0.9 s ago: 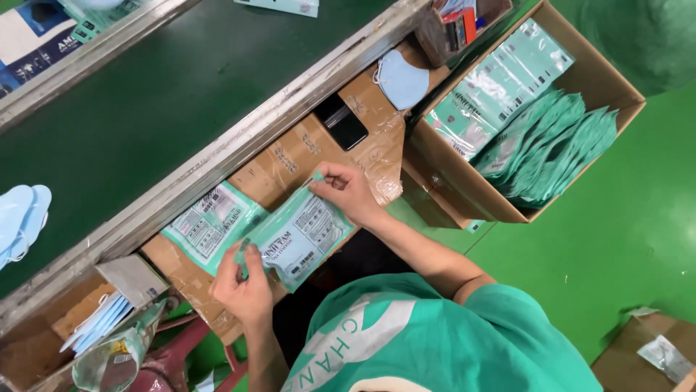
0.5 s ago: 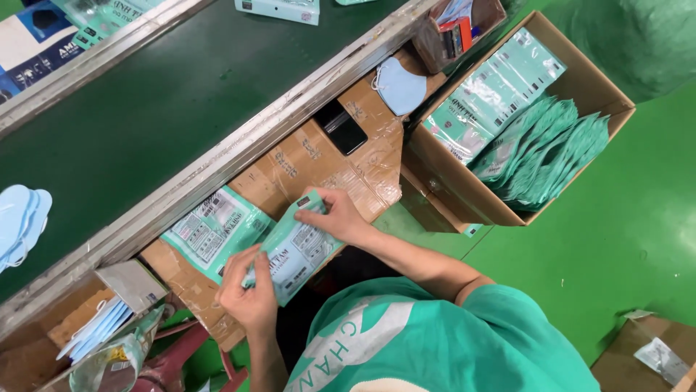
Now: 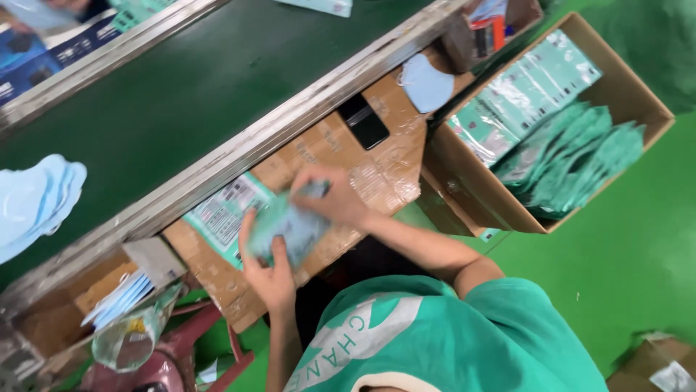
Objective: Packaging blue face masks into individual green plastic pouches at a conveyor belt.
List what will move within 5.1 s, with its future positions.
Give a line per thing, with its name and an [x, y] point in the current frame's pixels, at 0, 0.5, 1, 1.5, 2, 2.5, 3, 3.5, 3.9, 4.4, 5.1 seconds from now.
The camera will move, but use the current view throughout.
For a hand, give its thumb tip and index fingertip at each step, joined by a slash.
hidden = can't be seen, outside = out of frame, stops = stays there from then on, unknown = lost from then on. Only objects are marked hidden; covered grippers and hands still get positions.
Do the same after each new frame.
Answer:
green plastic pouch filled with masks: [285, 226] [286, 27] stops
stack of blue face masks: [38, 205] [38, 205] [38, 205] [38, 205] [38, 205] [38, 205] [65, 179] [161, 157] [283, 197] [302, 177] [339, 157]
green plastic pouch: [226, 216] [226, 216] [226, 216] [226, 216] [226, 216] [226, 216] [226, 216] [226, 216] [226, 216] [226, 216] [244, 201]
left hand: [278, 238]/[253, 220] [289, 244]/[257, 216] [313, 235]/[293, 202] [321, 241]/[308, 212] [319, 238]/[310, 212] [251, 224]/[236, 203] [124, 164]/[113, 152] [228, 126]/[224, 118] [334, 204]/[288, 161] [356, 192]/[314, 155] [291, 201]/[287, 192]
right hand: [294, 196]/[299, 194] [325, 26]/[336, 9] [325, 26]/outside [332, 29]/[338, 4] [339, 19]/[348, 4] [349, 36]/[354, 17] [354, 33]/[353, 27] [343, 93]/[334, 60] [358, 173]/[353, 159] [338, 189]/[347, 130] [378, 138]/[372, 132]

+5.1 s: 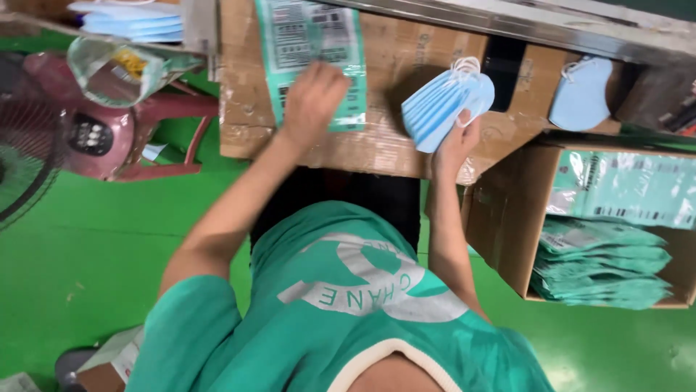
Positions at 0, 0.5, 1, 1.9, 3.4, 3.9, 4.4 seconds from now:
stack of blue face masks: [446, 107] [362, 107] [343, 171] [344, 126] hidden hidden hidden
green plastic pouch: [312, 57] [315, 41] [319, 88] [327, 33] [383, 155] [595, 31] outside
left hand: [345, 96]/[351, 83] [367, 68]/[371, 46] [346, 99]/[343, 95] [349, 101]/[346, 82] [359, 135]/[355, 130] [326, 2]/outside [362, 10]/outside
right hand: [464, 110]/[460, 96] [398, 78]/[402, 61] [379, 117]/[390, 110] [385, 119]/[378, 101] [420, 123]/[419, 118] [590, 30]/[637, 16] [448, 114]/[474, 80]

